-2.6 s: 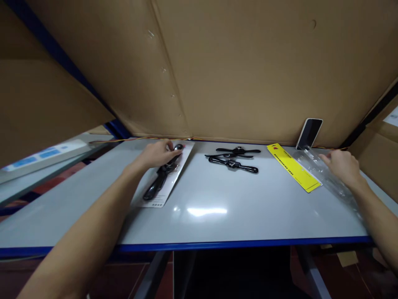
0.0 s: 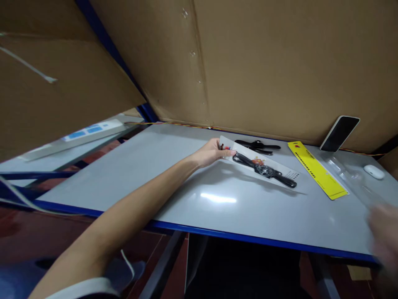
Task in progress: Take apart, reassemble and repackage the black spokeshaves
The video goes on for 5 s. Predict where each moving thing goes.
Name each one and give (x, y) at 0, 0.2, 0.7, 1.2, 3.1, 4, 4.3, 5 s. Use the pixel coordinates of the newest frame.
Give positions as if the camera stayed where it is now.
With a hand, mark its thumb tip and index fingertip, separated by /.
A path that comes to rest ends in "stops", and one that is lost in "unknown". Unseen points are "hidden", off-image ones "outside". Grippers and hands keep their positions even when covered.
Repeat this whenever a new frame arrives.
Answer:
black spokeshave: (264, 170) (266, 172) (262, 169) (264, 170) (262, 185) stops
white and yellow backing card: (259, 163) (261, 163) (256, 160) (256, 160) (242, 150) (302, 148) (303, 149) (311, 154)
clear plastic blister shell: (264, 172) (266, 173) (262, 170) (261, 170) (358, 184) stops
left hand: (238, 155)/(233, 154) (240, 157)/(234, 154) (236, 156)/(225, 150) (240, 154)/(228, 152) (217, 127)/(216, 135) (238, 139)/(235, 149) (240, 155)/(232, 154) (239, 156)/(227, 160)

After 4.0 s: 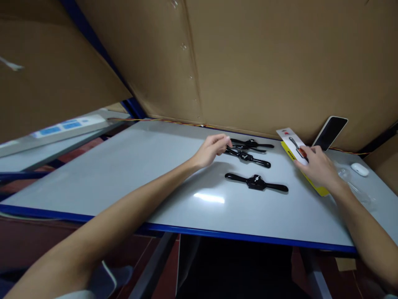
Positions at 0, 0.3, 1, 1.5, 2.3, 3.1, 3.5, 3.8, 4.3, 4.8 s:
black spokeshave: (256, 183) (256, 183) (256, 183) (256, 182) (246, 169) (246, 163) (251, 167) (260, 185) (259, 186) (256, 186)
black spokeshave: (246, 156) (246, 156) (246, 156) (246, 156) (246, 156) (251, 149) (258, 153) stops
white and yellow backing card: (295, 147) (295, 148) (303, 152) (303, 159) (311, 166) stops
left hand: (232, 137)/(229, 147) (233, 153)/(225, 153) (233, 155)/(221, 159) (237, 171)/(233, 170) (233, 170)/(227, 167) (235, 163)/(232, 159) (240, 171)/(242, 170) (250, 186)/(249, 182) (250, 188)/(243, 188) (251, 188)/(243, 187)
right hand: (295, 161)/(297, 150) (299, 160)/(299, 152) (300, 158)/(311, 146) (301, 164)/(306, 163) (262, 165)/(265, 165) (265, 152)/(266, 151) (276, 158)/(274, 158) (260, 178)/(266, 181) (262, 181)/(266, 187) (262, 185)/(259, 185)

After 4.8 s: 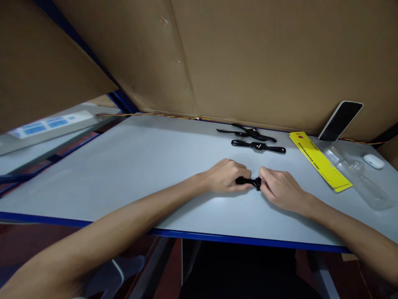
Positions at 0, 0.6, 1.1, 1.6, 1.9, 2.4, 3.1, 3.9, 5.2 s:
black spokeshave: (258, 183) (260, 179) (259, 180) (259, 176) (261, 176) (258, 176) (258, 175) (259, 170) (260, 169)
left hand: (252, 185)/(244, 184) (249, 182)/(243, 179) (248, 182)/(242, 180) (249, 180)/(242, 179) (248, 180)/(243, 178) (248, 180)/(242, 178) (248, 178)/(243, 175) (241, 170)/(240, 175) (247, 174)/(243, 172)
right hand: (265, 181)/(261, 182) (262, 180)/(263, 174) (267, 175)/(257, 178) (267, 173)/(261, 167) (265, 169)/(262, 169) (263, 179)/(263, 181) (261, 177)/(259, 176) (267, 175)/(265, 168) (268, 168)/(261, 169)

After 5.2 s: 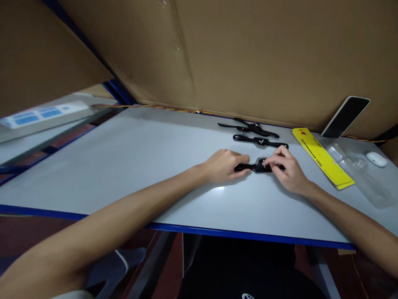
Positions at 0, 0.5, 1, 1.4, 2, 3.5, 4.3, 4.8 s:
small silver thumbscrew: (264, 164) (264, 163) (263, 163) hidden hidden (263, 164) (275, 156) (275, 155)
left hand: (248, 170)/(244, 168) (248, 170)/(244, 168) (248, 169)/(244, 167) (248, 169)/(245, 167) (248, 169)/(245, 167) (246, 165)/(259, 162) (247, 166)/(260, 160) (248, 168)/(260, 157)
right hand: (270, 164)/(262, 165) (270, 162)/(264, 163) (269, 162)/(264, 161) (262, 170)/(256, 164) (265, 169)/(258, 163) (274, 157)/(270, 156) (278, 155)/(278, 159) (272, 159)/(272, 160)

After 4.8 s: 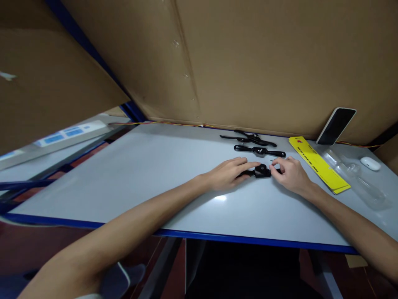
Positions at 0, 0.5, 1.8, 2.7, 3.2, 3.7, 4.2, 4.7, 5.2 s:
black spokeshave: (262, 172) (262, 176) (227, 163) (227, 159) stops
black spokeshave: (260, 151) (260, 151) (260, 151) (260, 151) (260, 151) (270, 157) (275, 153) (297, 134) (266, 162)
black spokeshave cap plate: (262, 170) (266, 172) (268, 187) (262, 184) (259, 182) stops
gray metal spokeshave blade: hidden hidden (272, 166) (260, 172) (260, 171) (260, 171) (263, 171) (279, 154) (280, 153)
left hand: (248, 176)/(259, 164) (249, 176)/(258, 169) (216, 169)/(211, 166) (233, 163)/(236, 163) (241, 165)/(246, 158) (234, 153)/(235, 155) (251, 182)/(261, 176) (274, 163)/(275, 161) (254, 170)/(260, 156)
right hand: (270, 166)/(271, 167) (265, 171)/(264, 169) (275, 164)/(275, 164) (265, 183)/(258, 171) (281, 159)/(273, 152) (279, 161)/(282, 165) (280, 159)/(288, 167) (298, 144)/(307, 155) (271, 165)/(282, 175)

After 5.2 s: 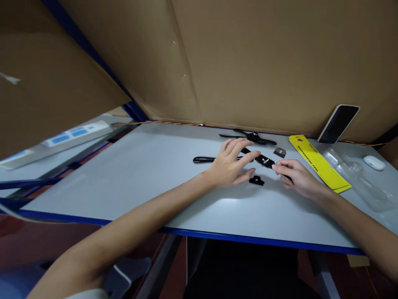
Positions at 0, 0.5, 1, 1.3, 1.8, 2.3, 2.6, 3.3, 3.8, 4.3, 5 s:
black spokeshave: (265, 161) (261, 166) (261, 169) (261, 168) (260, 168) (261, 169) (264, 175) stops
left hand: (253, 170)/(259, 155) (258, 172)/(247, 161) (261, 178)/(246, 165) (259, 176)/(246, 164) (256, 175)/(248, 164) (258, 176)/(248, 167) (263, 181)/(252, 175) (263, 182)/(252, 177) (262, 184)/(253, 177) stops
right hand: (270, 165)/(281, 175) (272, 172)/(276, 179) (271, 174)/(274, 175) (270, 174)/(265, 163) (269, 174)/(265, 165) (269, 173)/(271, 171) (263, 179)/(273, 183) (270, 176)/(267, 178) (273, 181)/(267, 183) (270, 173)/(270, 177) (269, 184)/(266, 185)

